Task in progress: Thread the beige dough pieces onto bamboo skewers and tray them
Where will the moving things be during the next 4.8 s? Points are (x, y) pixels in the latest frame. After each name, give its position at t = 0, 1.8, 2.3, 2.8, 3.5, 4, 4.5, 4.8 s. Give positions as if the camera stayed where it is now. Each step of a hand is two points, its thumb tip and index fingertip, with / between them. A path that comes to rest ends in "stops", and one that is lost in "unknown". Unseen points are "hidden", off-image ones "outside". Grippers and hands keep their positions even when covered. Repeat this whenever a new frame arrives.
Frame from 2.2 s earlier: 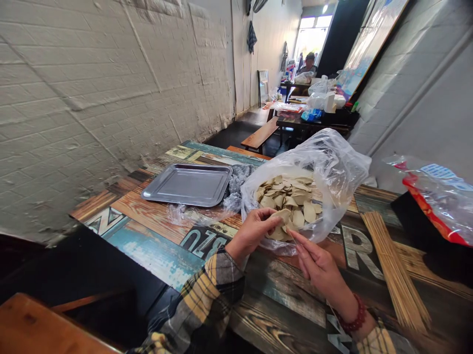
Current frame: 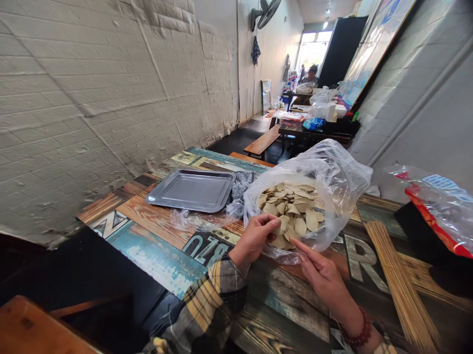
bamboo skewer: (311, 270) hidden (311, 271) (311, 270) (310, 272) (308, 274) (307, 279) (306, 279)
beige dough piece: (284, 224) (281, 223) (284, 223) (285, 223) (286, 224) (293, 228) (293, 234) (292, 235)
left hand: (284, 221)/(280, 228) (281, 220)/(276, 227) (283, 221)/(281, 229) (281, 222)/(282, 227) (280, 226)/(281, 232) (286, 224)/(290, 227) (291, 225)/(289, 231) (288, 221)/(286, 231)

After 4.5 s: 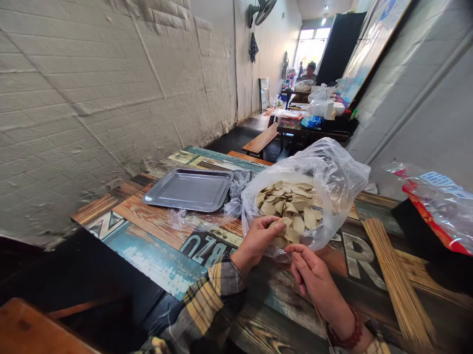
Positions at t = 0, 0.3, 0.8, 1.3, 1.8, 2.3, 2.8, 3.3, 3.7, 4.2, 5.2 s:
bamboo skewer: (305, 277) (304, 278) (306, 278) (313, 278) (321, 279) (321, 279) (320, 280) stops
beige dough piece: (290, 233) (290, 234) (292, 235) (299, 231) (305, 227) (306, 226) (306, 226) (303, 230) (303, 229) (303, 229) (300, 231)
beige dough piece: hidden hidden hidden hidden hidden hidden hidden (281, 216) (268, 204) (268, 208) (271, 216)
left hand: (288, 224)/(287, 230) (286, 220)/(284, 230) (294, 227)/(289, 240) (278, 215)/(281, 213) (285, 227)/(285, 228) (286, 232)/(286, 227) (283, 230)/(287, 229) (277, 215)/(277, 210) (266, 209)/(263, 201) (262, 205)/(263, 207) (278, 217)/(272, 214)

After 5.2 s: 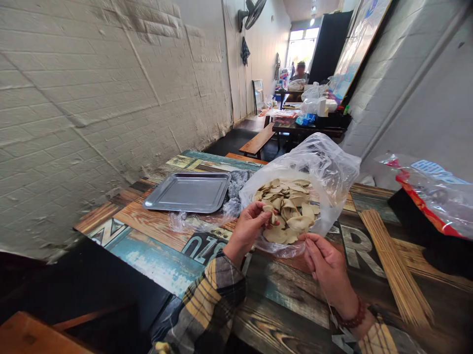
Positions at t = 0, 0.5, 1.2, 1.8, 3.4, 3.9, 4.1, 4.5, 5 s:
beige dough piece: (297, 225) (297, 225) (293, 225) (289, 227) hidden hidden hidden (288, 235) (287, 237)
right hand: (306, 239)/(299, 240) (305, 241)/(298, 242) (300, 240)/(290, 245) (298, 241)/(288, 246) unknown

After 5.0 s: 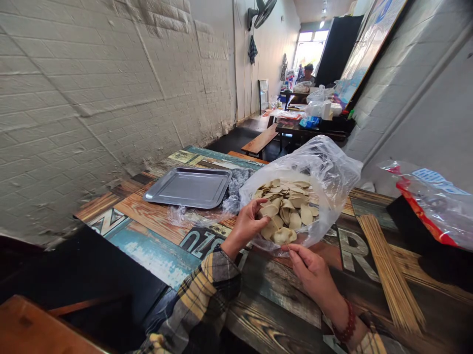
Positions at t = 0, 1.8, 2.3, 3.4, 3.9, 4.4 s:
beige dough piece: (269, 210) (271, 218) (271, 220) (274, 219) stops
left hand: (268, 220)/(269, 202) (271, 216)/(269, 221) (270, 217)/(268, 222) (273, 218)/(272, 227) (273, 221)/(272, 230) (275, 217)/(272, 223)

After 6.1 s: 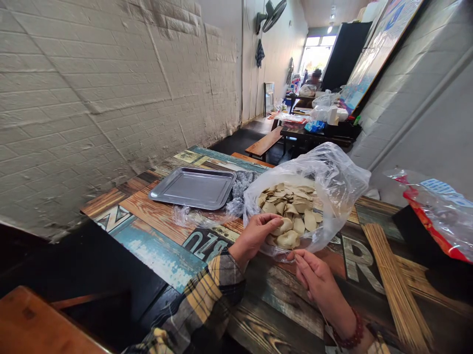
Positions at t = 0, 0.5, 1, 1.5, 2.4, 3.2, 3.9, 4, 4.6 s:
bamboo skewer: (306, 277) (307, 276) (306, 277) (305, 279) (304, 280) (303, 280) (307, 276) (307, 277) (318, 276)
beige dough piece: (288, 239) (293, 239) (296, 241) (289, 242) (288, 242) (288, 242) (294, 238) (292, 237) (308, 230)
beige dough piece: (285, 225) (287, 222) (289, 222) (282, 214) (279, 217) (283, 221) (288, 223) (287, 222) (308, 217)
left hand: (284, 221)/(285, 225) (295, 234)/(296, 230) (300, 237)/(297, 244) (294, 229)/(291, 235) (276, 213)/(275, 211) (284, 218)/(283, 223) (288, 222)/(288, 222) (289, 223)/(286, 224) (265, 204)/(266, 203)
right hand: (295, 254)/(287, 261) (298, 252)/(291, 257) (298, 252)/(293, 260) (294, 254)/(288, 262) (293, 257)/(287, 264) (292, 257)/(286, 265) (297, 252)/(291, 260) (297, 251)/(290, 261) (312, 243)/(305, 247)

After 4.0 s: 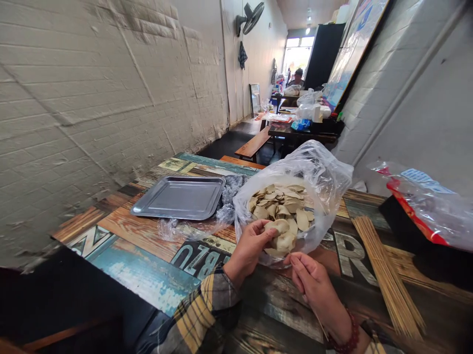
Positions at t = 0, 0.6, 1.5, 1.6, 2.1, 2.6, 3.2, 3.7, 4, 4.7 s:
bamboo skewer: (303, 282) (313, 280) stops
beige dough piece: (285, 242) (301, 233) stops
beige dough piece: (279, 227) (299, 220) (298, 221) (298, 222) (297, 222) (297, 222) (300, 220) (299, 221) stops
left hand: (280, 229)/(278, 229) (255, 211)/(256, 209) (248, 215)/(244, 212) (249, 215)/(245, 212) (244, 210)/(246, 212) (242, 209)/(244, 216) (248, 214)/(255, 212) (258, 227)/(261, 222) (274, 232)/(277, 226) (252, 214)/(253, 210)
right hand: (291, 256)/(285, 266) (305, 247)/(299, 250) stops

